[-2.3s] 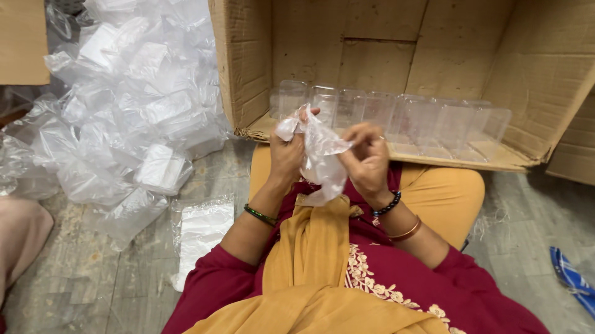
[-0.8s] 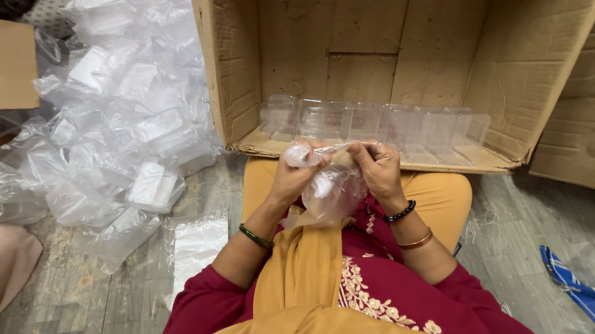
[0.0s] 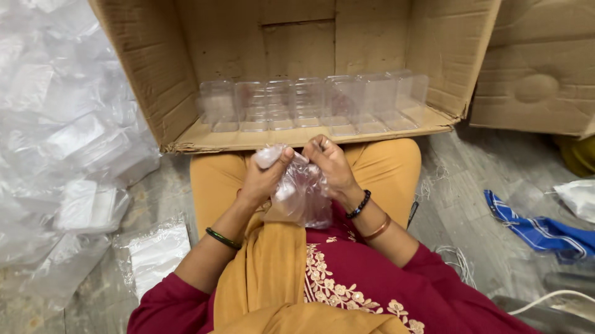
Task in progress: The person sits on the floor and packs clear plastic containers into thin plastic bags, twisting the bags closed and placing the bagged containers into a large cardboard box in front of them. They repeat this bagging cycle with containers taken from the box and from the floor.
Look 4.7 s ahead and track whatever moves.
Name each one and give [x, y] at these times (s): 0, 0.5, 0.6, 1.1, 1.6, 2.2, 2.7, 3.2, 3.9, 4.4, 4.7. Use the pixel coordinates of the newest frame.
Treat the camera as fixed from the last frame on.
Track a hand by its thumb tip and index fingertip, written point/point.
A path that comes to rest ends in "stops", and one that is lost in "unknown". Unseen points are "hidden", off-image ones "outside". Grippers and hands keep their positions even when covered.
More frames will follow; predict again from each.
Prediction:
bunch of thin plastic bags: [293, 184] [306, 167] [305, 166] [308, 163] [309, 179] [276, 176] [311, 132] [219, 213] [123, 197] [184, 153] [223, 147]
clear plastic container: hidden hidden hidden hidden hidden hidden [325, 108] [217, 191] [96, 139] [59, 114] [59, 114]
left hand: [290, 149]/[294, 158] [309, 137]/[308, 131] [306, 136]/[307, 129] [310, 141]/[308, 144] [305, 149]/[312, 154] [272, 129]/[281, 130] [308, 87]/[317, 91] [190, 176]/[202, 172] [71, 134]/[94, 150] [118, 120]/[129, 100] [172, 104]/[182, 94]
right hand: [309, 143]/[309, 146] [334, 131]/[334, 127] [334, 130]/[334, 129] [343, 128]/[339, 133] [336, 136]/[334, 140] [344, 137]/[344, 130] [341, 91]/[342, 89] [228, 169]/[233, 181] [218, 161]/[219, 151] [193, 149]/[188, 118] [231, 118]/[227, 111]

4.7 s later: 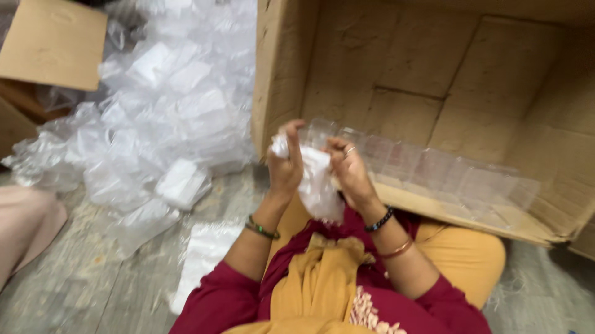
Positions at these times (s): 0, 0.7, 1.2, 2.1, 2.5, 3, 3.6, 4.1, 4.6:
bunch of thin plastic bags: [313, 178] [344, 200] [347, 201] [428, 216] [379, 218] [293, 228] [277, 230] [255, 187] [312, 201]
clear plastic container: [519, 199] [519, 199] [519, 199] [511, 196] [407, 187] [296, 198] [211, 131] hidden hidden
left hand: [295, 131]/[302, 125] [347, 169]/[347, 167] [353, 170]/[349, 166] [445, 163]/[444, 163] [386, 168]/[392, 168] [281, 180]/[290, 180] [241, 182]/[245, 181] [213, 161]/[215, 146] [309, 165]/[306, 165]
right hand: [329, 155]/[326, 149] [361, 170]/[359, 167] [365, 169]/[361, 173] [488, 184]/[493, 182] [429, 185]/[415, 193] [313, 185]/[316, 191] [233, 134]/[237, 136] [250, 181]/[245, 161] [323, 181]/[330, 160]

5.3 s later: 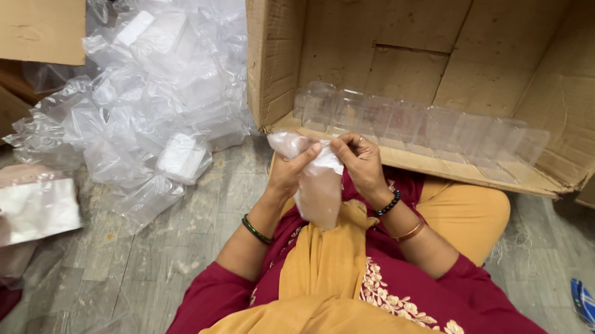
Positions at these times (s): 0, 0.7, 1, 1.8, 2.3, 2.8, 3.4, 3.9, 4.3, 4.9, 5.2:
bunch of thin plastic bags: [314, 176] [277, 199] [297, 138] [272, 242] [194, 214] [243, 172] [301, 180] [307, 186] [324, 154] [293, 214] [273, 236]
clear plastic container: [319, 105] [319, 105] [319, 107] [287, 185] [184, 157] [155, 132] stops
clear plastic container: hidden hidden hidden hidden hidden hidden [349, 111] [349, 111] [350, 99] [299, 163] [268, 164]
left hand: [318, 148]/[313, 142] [272, 161]/[279, 164] [304, 92]/[304, 94] [279, 175]/[288, 175] [165, 153]/[174, 159] [227, 139]/[222, 130] [299, 145]/[298, 148] [297, 149]/[303, 151] [333, 87]/[338, 97] [274, 158]/[287, 166] [249, 184]/[276, 199]
right hand: [335, 143]/[333, 144] [346, 155]/[343, 152] [339, 103]/[341, 104] [306, 168]/[309, 174] [272, 165]/[273, 155] [245, 156]/[245, 143] [322, 139]/[320, 144] [352, 155]/[351, 154] [361, 95]/[362, 102] [309, 168]/[304, 160] [283, 172]/[276, 164]

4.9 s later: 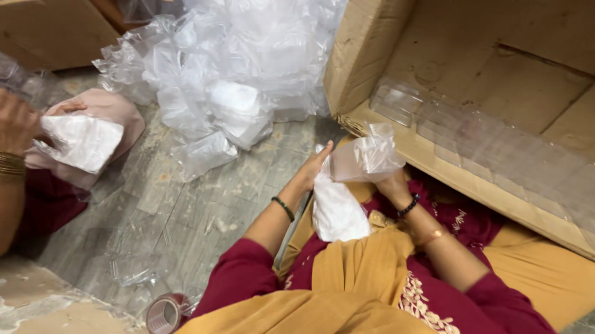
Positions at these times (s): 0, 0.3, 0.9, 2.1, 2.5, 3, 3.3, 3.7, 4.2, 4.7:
bunch of thin plastic bags: [337, 206] [311, 222] [272, 141] [364, 178] [377, 201] [387, 204] [387, 203] [402, 159] [332, 209] [302, 232]
clear plastic container: [361, 160] [329, 151] hidden hidden hidden hidden hidden hidden hidden hidden
clear plastic container: hidden hidden hidden [480, 140] [480, 140] [480, 140] [480, 140] [456, 130] [357, 170] [336, 198]
left hand: [333, 144]/[343, 155] [301, 164]/[323, 187] [233, 112]/[235, 111] [383, 138]/[374, 142] [405, 162]/[401, 170] [420, 169]/[416, 177] [411, 165]/[402, 173] [439, 108]/[441, 113] [342, 148]/[351, 150] [316, 185]/[324, 182]
right hand: [368, 166]/[366, 156] [340, 163]/[335, 152] [322, 167]/[324, 155] [405, 147]/[402, 143] [427, 165]/[418, 170] [454, 173]/[443, 181] [449, 183]/[439, 185] [486, 120]/[489, 122] [394, 166]/[381, 174] [349, 161]/[352, 160]

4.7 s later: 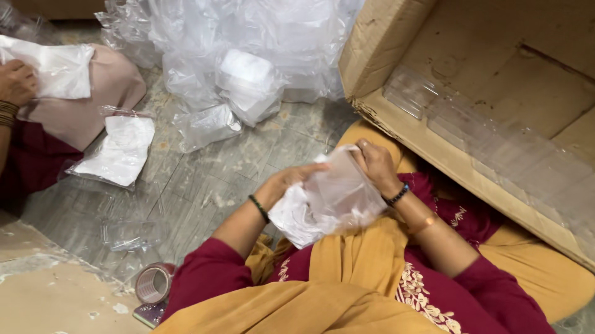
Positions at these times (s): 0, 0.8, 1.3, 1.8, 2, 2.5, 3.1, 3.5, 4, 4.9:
bunch of thin plastic bags: [299, 215] [300, 95] [371, 174] [396, 190] [391, 189] [398, 195] [486, 217] [484, 229] [343, 203] [241, 106]
clear plastic container: outside outside outside outside outside outside outside outside [352, 176] [249, 49]
left hand: [319, 169]/[326, 167] [277, 46]/[291, 43] [398, 130]/[388, 131] [428, 151]/[422, 148] [422, 145]/[411, 152] [443, 152]/[425, 166] [564, 192]/[574, 193] [584, 185]/[568, 200] [354, 153]/[362, 160] [217, 33]/[217, 57]
right hand: [355, 149]/[358, 148] [348, 126]/[353, 112] [422, 139]/[419, 135] [454, 157]/[446, 158] [447, 160]/[442, 163] [465, 171]/[458, 174] outside outside [389, 158]/[387, 162] [358, 158]/[360, 157]

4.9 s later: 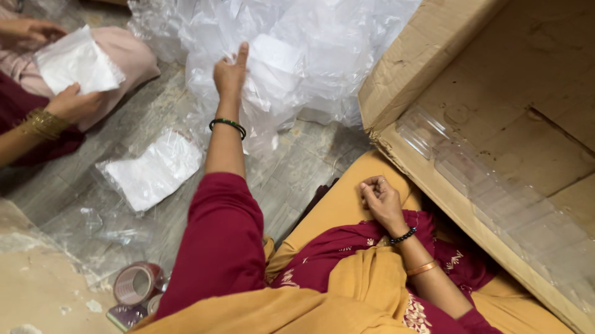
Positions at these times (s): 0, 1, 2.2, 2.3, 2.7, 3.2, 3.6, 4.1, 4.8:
bunch of thin plastic bags: [256, 116] [287, 147] [321, 201] [375, 214] [288, 121] [334, 113] [420, 99] [436, 210] [376, 216]
left hand: [247, 43]/[241, 65] [291, 92]/[281, 89] [376, 164]/[397, 167] [407, 125]/[413, 135] [285, 27]/[300, 38] [318, 128]/[330, 82] [378, 223]/[409, 212] [479, 170]/[480, 174] [394, 196]/[387, 193]
right hand: [363, 185]/[364, 185] [360, 191]/[362, 192] [404, 198]/[423, 175] [419, 224]/[459, 194] outside/[499, 328] outside [425, 286]/[423, 276] [483, 219]/[488, 211] [432, 148]/[451, 136]

